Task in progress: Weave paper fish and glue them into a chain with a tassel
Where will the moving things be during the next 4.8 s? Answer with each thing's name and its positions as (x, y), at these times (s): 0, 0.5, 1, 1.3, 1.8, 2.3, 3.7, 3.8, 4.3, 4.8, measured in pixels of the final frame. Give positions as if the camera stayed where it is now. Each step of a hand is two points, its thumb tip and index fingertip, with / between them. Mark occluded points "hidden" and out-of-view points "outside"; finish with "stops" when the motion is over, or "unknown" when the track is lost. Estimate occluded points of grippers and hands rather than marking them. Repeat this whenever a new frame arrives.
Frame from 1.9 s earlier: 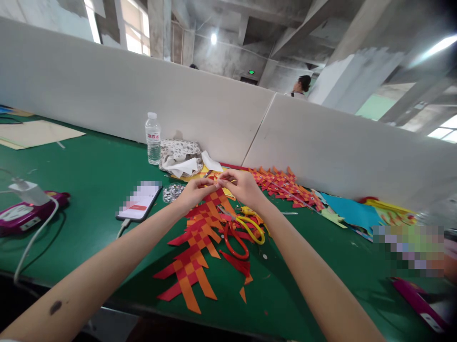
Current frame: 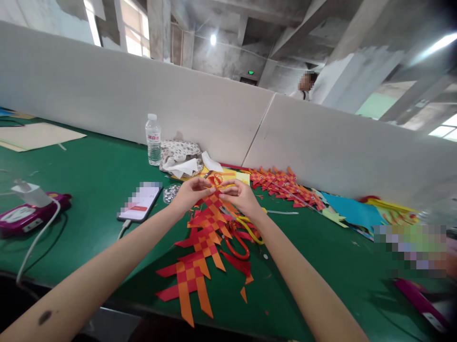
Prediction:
red and orange woven paper fish chain: (199, 243) (199, 244) (198, 244) (196, 244) (197, 246) (200, 229) (200, 211) (200, 213) (196, 218) (195, 217)
red tassel: (238, 263) (238, 263) (238, 263) (238, 263) (238, 263) (238, 263) (238, 263) (238, 263) (229, 255) (214, 276)
left hand: (217, 190)/(211, 188) (215, 189)/(212, 186) (220, 191)/(203, 190) (221, 194)/(209, 191) (219, 195)/(210, 190) (215, 189)/(208, 180) (199, 215)/(196, 209) (201, 222)/(198, 211) (192, 263)/(191, 233) (190, 279)/(200, 262)
right hand: (219, 196)/(223, 186) (219, 197)/(223, 187) (218, 189)/(223, 179) (219, 186)/(224, 179) (224, 184)/(228, 178) (224, 191)/(228, 180) (240, 211)/(241, 208) (238, 238)/(237, 235) (236, 260)/(234, 253) (250, 223)/(256, 219)

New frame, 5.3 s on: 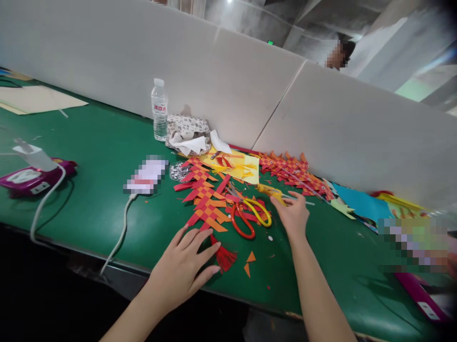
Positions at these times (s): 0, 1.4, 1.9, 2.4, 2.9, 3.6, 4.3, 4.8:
red tassel: (224, 256) hidden hidden hidden hidden hidden hidden (212, 238)
yellow hot glue gun: (273, 194) (235, 205) (235, 204) (235, 204) (245, 196) (249, 200) stops
left hand: (215, 268)/(222, 245) (202, 229)/(201, 231) (203, 228)/(201, 233) (202, 228)/(201, 234) (198, 235)/(198, 238) (209, 231)/(206, 238) (210, 230)/(208, 237) (209, 248)/(206, 252)
right hand: (272, 196)/(287, 192) (239, 215)/(245, 200) (240, 213)/(248, 206) (241, 213)/(250, 209) (247, 203)/(258, 196) (224, 224)/(222, 225) (218, 233)/(211, 230) (218, 232)/(211, 230)

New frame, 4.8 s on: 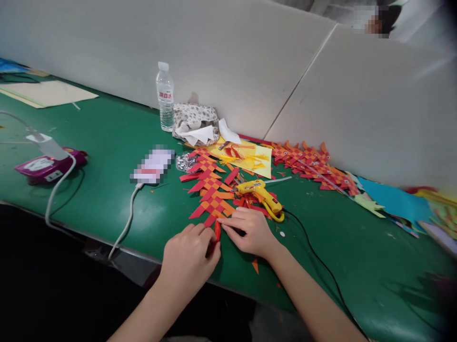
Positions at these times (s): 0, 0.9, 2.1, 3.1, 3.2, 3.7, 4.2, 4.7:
red tassel: (218, 232) (220, 243) stops
yellow hot glue gun: (258, 193) (255, 190) (245, 192) (242, 195) (242, 195) (246, 192) (257, 185) (261, 182)
left hand: (215, 242)/(211, 245) (214, 233)/(219, 222) (211, 233)/(217, 223) (208, 233)/(216, 222) (208, 232)/(216, 222) (209, 233)/(216, 222) (233, 234)/(227, 215) (228, 228)/(235, 227)
right hand: (225, 226)/(218, 223) (255, 197)/(265, 189) (249, 206)/(260, 184) (253, 203)/(253, 190) (253, 203)/(252, 190) (254, 202)/(259, 187) (258, 197)/(275, 180) (260, 196)/(278, 179)

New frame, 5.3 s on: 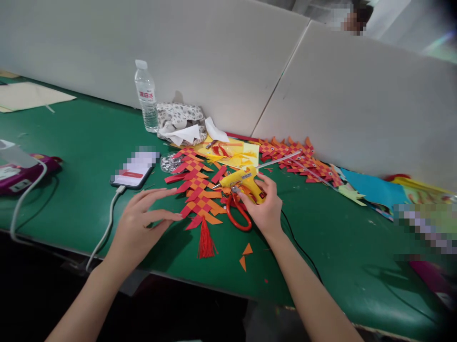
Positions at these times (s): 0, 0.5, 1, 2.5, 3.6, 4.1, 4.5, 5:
yellow hot glue gun: (242, 181) (243, 182) (244, 186) (247, 189) stops
left hand: (172, 212)/(182, 218) (173, 212)/(177, 209) (176, 218)/(163, 223) (185, 229)/(217, 220) (188, 229)/(208, 225) (195, 230)/(214, 225) (207, 237)/(224, 231) (214, 243)/(230, 246)
right hand: (242, 193)/(257, 175) (243, 192)/(257, 178) (245, 193)/(255, 181) (220, 227)/(210, 214) (208, 221)/(208, 222) (212, 217)/(206, 206) (214, 215)/(213, 202) (214, 210)/(208, 206)

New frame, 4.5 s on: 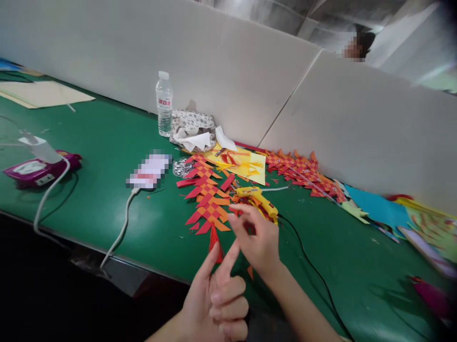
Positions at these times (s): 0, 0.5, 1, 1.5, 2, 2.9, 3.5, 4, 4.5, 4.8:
yellow hot glue gun: (256, 199) (256, 199) (253, 195) (252, 196) (252, 196) (270, 228) (247, 249) stops
left hand: (219, 244)/(238, 240) (225, 251)/(244, 255) (200, 239)/(230, 228) (199, 240)/(225, 231) (201, 242)/(213, 237) (273, 237)/(281, 237) (270, 274)/(260, 282) (270, 291)/(257, 295) (280, 298)/(264, 301) (277, 297)/(262, 300)
right hand: (228, 223)/(227, 210) (230, 218)/(224, 214) (263, 196)/(266, 190) (252, 202)/(260, 192) (253, 202)/(260, 192) (271, 263)/(289, 247) (408, 296)/(361, 330) (371, 333)/outside (397, 327)/outside (375, 319)/outside

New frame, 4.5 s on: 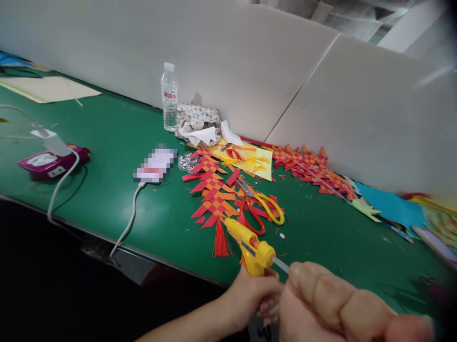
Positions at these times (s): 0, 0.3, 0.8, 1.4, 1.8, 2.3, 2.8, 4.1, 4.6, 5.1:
yellow hot glue gun: (252, 247) (251, 246) (250, 246) (251, 244) (257, 236) (290, 204) (257, 200) (250, 204) stops
left hand: (288, 293)/(271, 295) (285, 292)/(269, 294) (282, 291)/(268, 295) (280, 287)/(268, 290) (288, 267)/(275, 271) (286, 301)/(278, 251) (190, 224)/(206, 226) (191, 227)/(197, 233) (199, 225)/(193, 235) (209, 236)/(217, 223)
right hand: (423, 328)/outside (398, 318)/outside (391, 310)/outside (389, 319)/outside (256, 251)/(260, 231) (289, 214)/(273, 209) (264, 201)/(261, 219) (251, 205)/(267, 219) stops

